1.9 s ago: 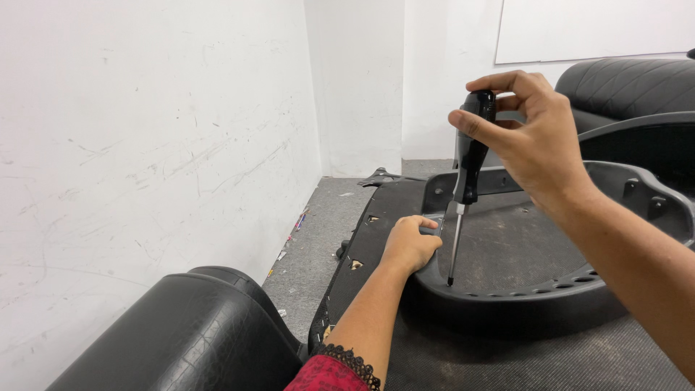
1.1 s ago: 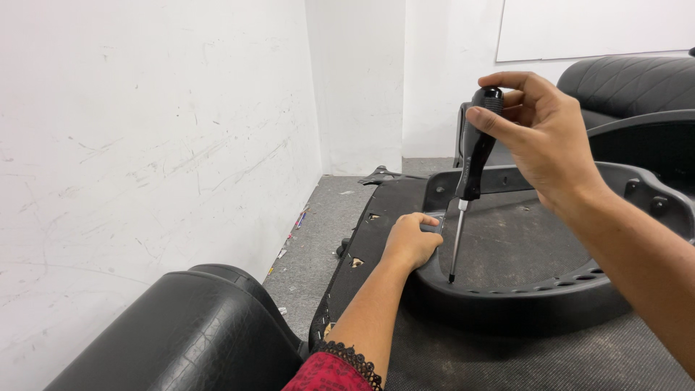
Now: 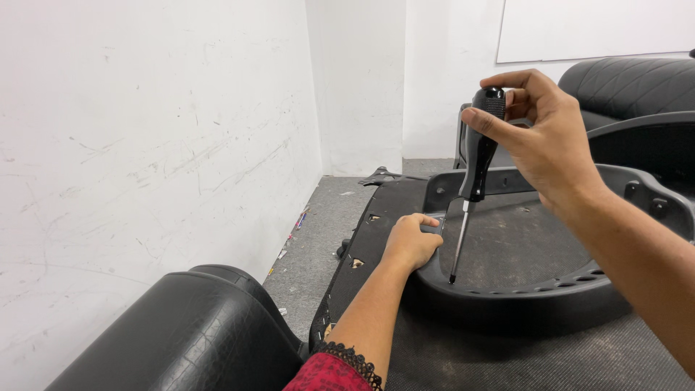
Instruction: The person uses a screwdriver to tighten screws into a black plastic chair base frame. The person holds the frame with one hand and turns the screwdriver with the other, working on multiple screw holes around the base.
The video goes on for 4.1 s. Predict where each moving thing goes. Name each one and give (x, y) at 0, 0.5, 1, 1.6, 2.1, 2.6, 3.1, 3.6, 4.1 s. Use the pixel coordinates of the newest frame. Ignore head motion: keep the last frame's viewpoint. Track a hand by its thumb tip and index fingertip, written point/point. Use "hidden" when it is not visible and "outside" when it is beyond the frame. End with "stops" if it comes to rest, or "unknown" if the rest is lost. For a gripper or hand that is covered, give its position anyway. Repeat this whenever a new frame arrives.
right hand: (470, 118)/(485, 93) (470, 117)/(476, 91) (483, 116)/(481, 89) (489, 109)/(491, 82) (487, 106)/(489, 92) (482, 107)/(492, 97) (486, 101)/(475, 93) (483, 112)/(486, 90) (483, 110)/(493, 94)

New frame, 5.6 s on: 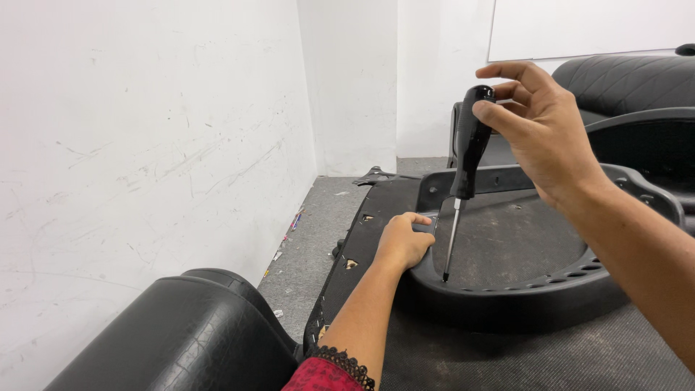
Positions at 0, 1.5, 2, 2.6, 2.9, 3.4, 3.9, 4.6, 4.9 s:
left hand: (428, 242)/(426, 225) (423, 244)/(420, 227) (418, 253)/(403, 232) (445, 269)/(414, 238) (436, 268)/(405, 242) (433, 272)/(415, 232) (426, 268)/(409, 229) (431, 268)/(412, 243) (434, 267)/(414, 241)
right hand: (478, 110)/(478, 80) (484, 104)/(485, 85) (473, 122)/(486, 84) (474, 130)/(488, 85) (472, 131)/(484, 84) (468, 128)/(480, 84) (471, 135)/(489, 78) (470, 126)/(488, 80) (484, 116)/(482, 81)

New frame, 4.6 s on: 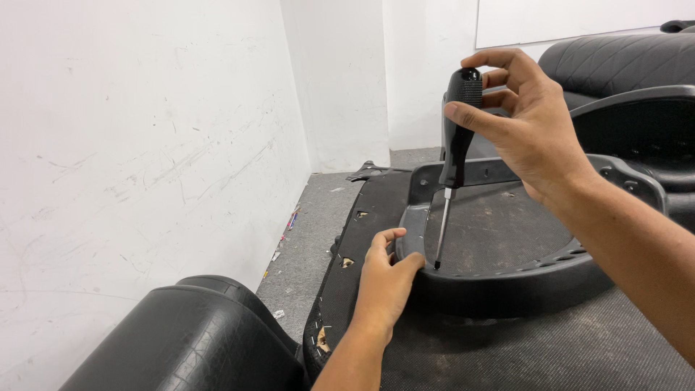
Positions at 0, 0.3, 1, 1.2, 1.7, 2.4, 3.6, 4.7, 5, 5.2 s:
left hand: (421, 261)/(402, 237) (423, 260)/(404, 234) (416, 261)/(411, 242) (421, 254)/(416, 234) (414, 258)/(411, 248) (414, 258)/(412, 245) (415, 257)/(413, 249) stops
right hand: (450, 117)/(466, 70) (463, 106)/(459, 70) (462, 96)/(456, 68) (454, 103)/(465, 72) (462, 97)/(455, 69) (454, 99)/(458, 72) (472, 98)/(466, 77) (467, 90)/(478, 81) (467, 94)/(467, 71) (456, 94)/(448, 76)

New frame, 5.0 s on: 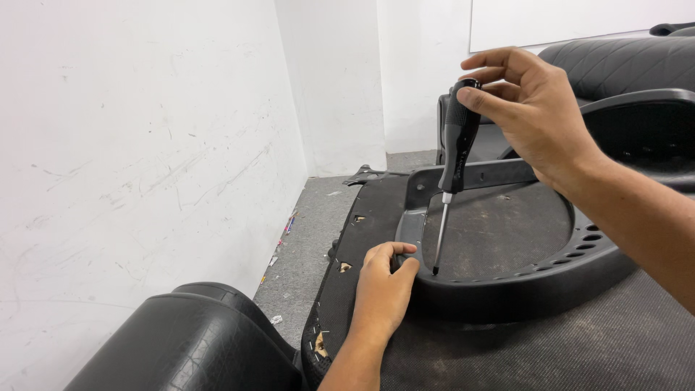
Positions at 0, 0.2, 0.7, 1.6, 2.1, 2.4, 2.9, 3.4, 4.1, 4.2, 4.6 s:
right hand: (466, 96)/(466, 74) (455, 97)/(447, 79) (444, 94)/(446, 77) (453, 95)/(439, 78) (456, 94)/(445, 67) (451, 94)/(456, 81) (458, 88)/(444, 79) (462, 86)/(453, 68) (460, 86)/(453, 68) (457, 84)/(444, 77) (449, 95)/(448, 77)

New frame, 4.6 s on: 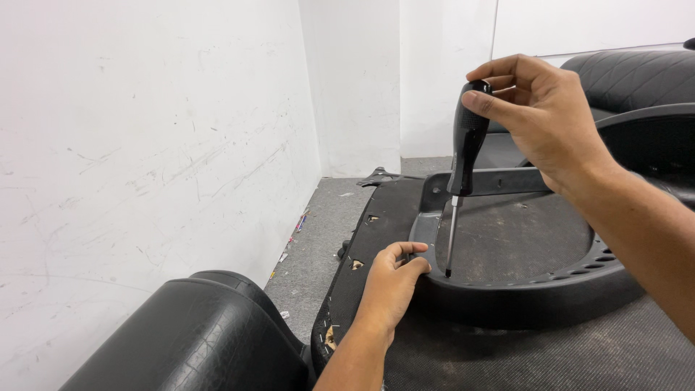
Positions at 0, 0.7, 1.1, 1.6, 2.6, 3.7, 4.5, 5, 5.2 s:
right hand: (471, 101)/(471, 83) (478, 102)/(479, 82) (477, 97)/(475, 84) (482, 95)/(472, 83) (477, 104)/(475, 84) (460, 112)/(470, 93) (468, 105)/(474, 87) (467, 103)/(478, 94) (476, 94)/(468, 84)

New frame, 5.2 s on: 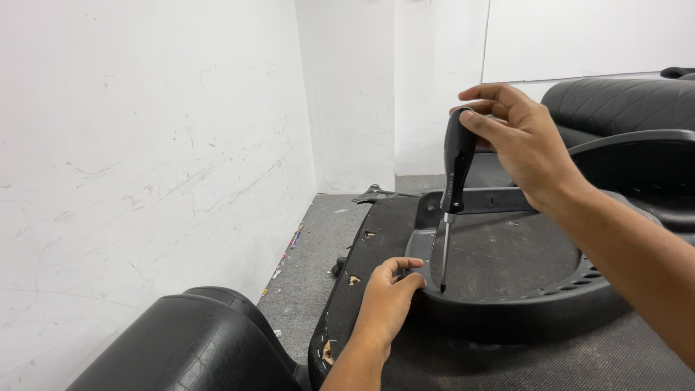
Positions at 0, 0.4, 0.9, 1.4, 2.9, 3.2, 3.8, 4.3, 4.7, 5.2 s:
left hand: (421, 280)/(422, 269) (422, 281)/(422, 270) (421, 280)/(421, 271) (421, 281)/(421, 272) (421, 282)/(421, 271) (421, 283)/(421, 272) (421, 282)/(421, 272) (421, 282)/(421, 272) (420, 281)/(421, 271) (423, 278)/(385, 265)
right hand: (468, 115)/(461, 105) (452, 126)/(463, 112) (458, 121)/(468, 117) (469, 113)/(461, 111) (455, 118)/(458, 115) (462, 116)/(459, 110) (459, 122)/(462, 114) (449, 131)/(461, 115) (463, 123)/(451, 110) (449, 137)/(461, 111)

